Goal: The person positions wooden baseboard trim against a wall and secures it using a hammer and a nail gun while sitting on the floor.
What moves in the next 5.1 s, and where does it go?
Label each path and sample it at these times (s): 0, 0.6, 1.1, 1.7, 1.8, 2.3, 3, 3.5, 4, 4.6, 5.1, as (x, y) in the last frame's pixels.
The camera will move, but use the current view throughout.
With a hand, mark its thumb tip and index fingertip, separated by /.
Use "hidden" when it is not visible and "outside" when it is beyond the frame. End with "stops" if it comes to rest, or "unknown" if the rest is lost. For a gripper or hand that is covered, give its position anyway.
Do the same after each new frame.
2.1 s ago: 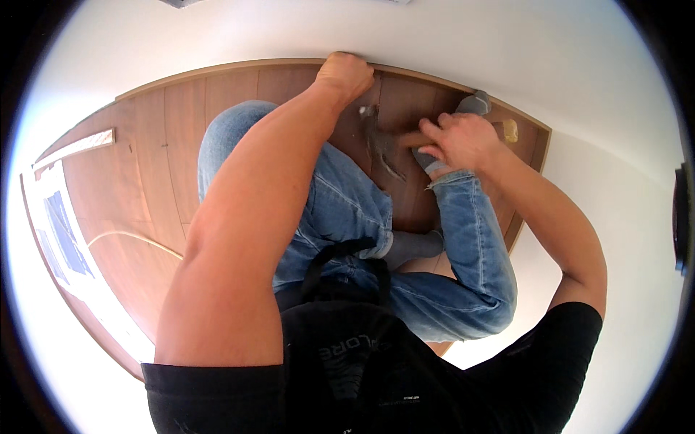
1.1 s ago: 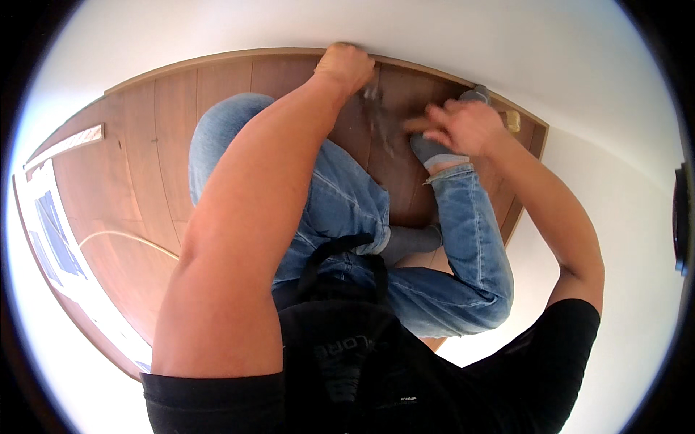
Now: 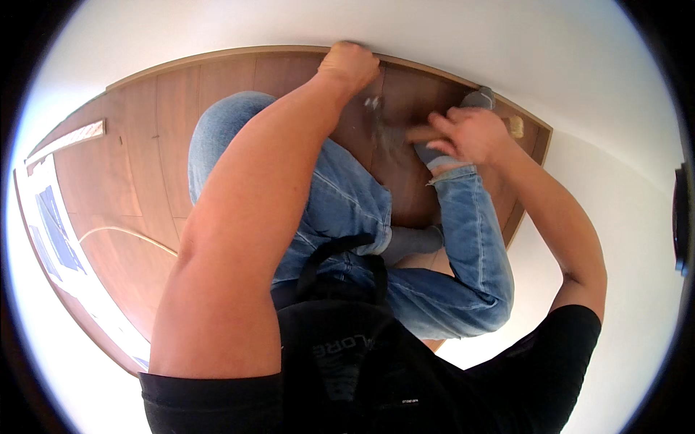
claw hammer with wooden handle: (419, 135) (421, 113) (410, 165) (412, 153) (411, 163) (411, 140) (401, 174) (420, 116) (415, 136) (420, 126) (430, 113)
right hand: (434, 142)/(435, 116) (436, 124)/(443, 104) (427, 173)/(422, 146) (427, 153)/(430, 128) (430, 167)/(431, 142) (425, 150)/(430, 127) (419, 172)/(417, 144) (430, 135)/(434, 109) (431, 142)/(433, 115) (435, 133)/(439, 108) (440, 127)/(451, 107)

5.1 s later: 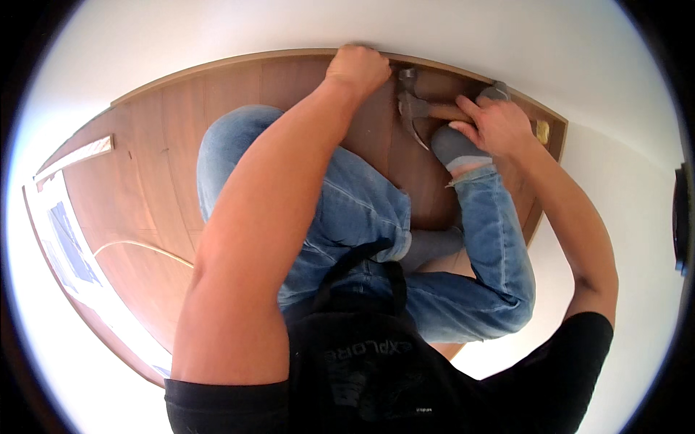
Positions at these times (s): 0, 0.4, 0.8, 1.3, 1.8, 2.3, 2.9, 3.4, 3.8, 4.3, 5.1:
claw hammer with wooden handle: (444, 112) (418, 155) (448, 146) (449, 261) (483, 271) (472, 262) (455, 246) (419, 256) (430, 266) (512, 349) (444, 325)
left hand: (364, 76)/(363, 76) (361, 75)/(360, 76) (369, 69)/(366, 72) (353, 53)/(346, 53) (197, 115)/(190, 97) (194, 174)/(189, 166) (138, 98)/(130, 97) (126, 113)/(120, 105) (203, 110)/(204, 97) (233, 144)/(239, 134) (598, 345)/(617, 305)
right hand: (456, 125)/(465, 104) (438, 150)/(442, 124) (454, 162)/(467, 141) (432, 265)/(426, 251) (461, 276)/(458, 264) (458, 266)/(451, 248) (446, 263)/(441, 244) (412, 275)/(412, 253) (422, 278)/(422, 256) (496, 345)/(504, 325) (434, 322)/(435, 322)

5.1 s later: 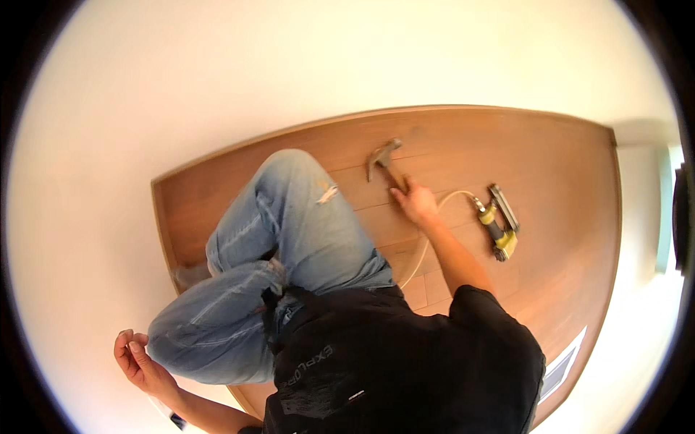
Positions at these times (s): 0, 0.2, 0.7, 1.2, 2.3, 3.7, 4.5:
claw hammer with wooden handle: (396, 177) (393, 180) (390, 153) (387, 128) (397, 182) stops
long wooden baseboard trim: (380, 112) (380, 112) (380, 112) (380, 112) (428, 122) (429, 116) (405, 121)
left hand: (130, 343)/(124, 332) (114, 308)/(110, 294) (140, 313)/(135, 302) (111, 269)/(111, 258) (210, 191)/(203, 181) (231, 166)/(220, 165) (215, 169)/(223, 177)
right hand: (395, 189)/(407, 179) (392, 194)/(402, 185) (406, 186)/(412, 180) (428, 165)/(430, 157) (466, 120)/(458, 126) (468, 113)/(460, 116) (473, 114)/(465, 118)

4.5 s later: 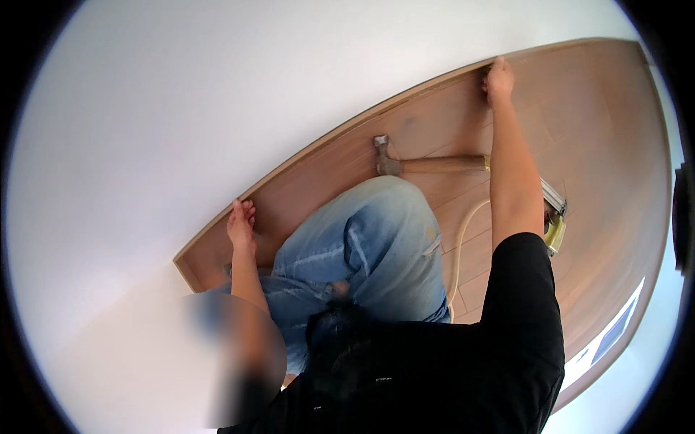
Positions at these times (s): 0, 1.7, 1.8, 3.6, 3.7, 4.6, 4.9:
claw hammer with wooden handle: (427, 165) hidden hidden (546, 341) (520, 343) (489, 349) (488, 352)
yellow pneumatic nail gun with hose: (554, 220) hidden hidden (552, 369) (524, 370) (496, 367) (495, 365)
long wooden baseboard trim: (418, 90) (406, 54) stops
left hand: (234, 200)/(247, 201) (130, 420)/(112, 408) (124, 412)/(107, 400) unknown
right hand: (498, 57)/(490, 62) (509, 280)/(520, 267) (507, 277)/(518, 264) (520, 327)/(526, 324) (511, 348)/(516, 347) (481, 348)/(489, 347) (484, 350)/(490, 349)

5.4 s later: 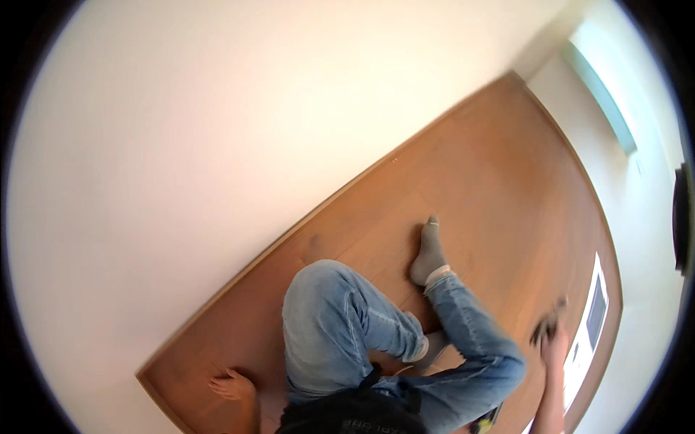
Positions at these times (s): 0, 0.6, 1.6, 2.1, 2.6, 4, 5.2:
claw hammer with wooden handle: (551, 323) (408, 236) (455, 244) (386, 215) (385, 217) (385, 215) (417, 242)
long wooden baseboard trim: (337, 195) (337, 195) (350, 218) (350, 210) (350, 210) (354, 208) (349, 214)
left hand: (225, 368)/(208, 376) (255, 395)/(237, 403) (335, 230)/(339, 237) (329, 228)/(338, 238) (328, 227)/(339, 237) (327, 226)/(335, 232) (330, 223)/(341, 234)
right hand: (539, 330)/(543, 323) (408, 250)/(408, 240) (449, 250)/(452, 237) (389, 225)/(387, 212) (387, 226)/(386, 212) (386, 225)/(384, 213) (415, 252)/(418, 239)

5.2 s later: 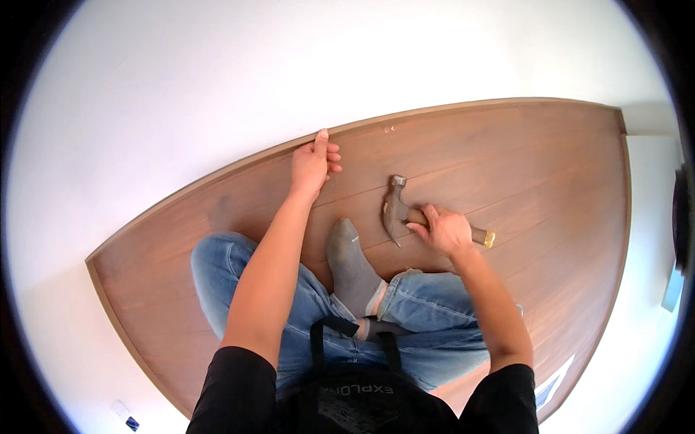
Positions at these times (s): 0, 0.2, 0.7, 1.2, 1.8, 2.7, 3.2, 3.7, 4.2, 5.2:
claw hammer with wooden handle: (418, 217) (419, 237) (328, 200) (257, 130) (268, 160) (387, 256) (331, 278) stops
long wooden baseboard trim: (342, 129) (338, 130) (332, 134) (342, 129) (338, 132) (253, 168) (249, 165) (263, 165) (269, 162) (283, 158)
left hand: (325, 131)/(335, 152) (317, 132)/(328, 151) (288, 145)/(293, 163) (284, 138)/(289, 156) (287, 145)/(293, 161) (204, 205)/(201, 191) (205, 199)/(202, 186) (193, 213)/(188, 196) (194, 208)/(192, 194) (178, 225)/(170, 218)
right hand: (412, 225)/(427, 212) (410, 237)/(427, 227) (316, 167)/(330, 167) (276, 121)/(293, 123) (280, 140)/(300, 147) (420, 210)/(436, 194) (408, 197)/(415, 176) (268, 179)/(257, 163) (265, 171)/(261, 160) (282, 183)/(287, 168)

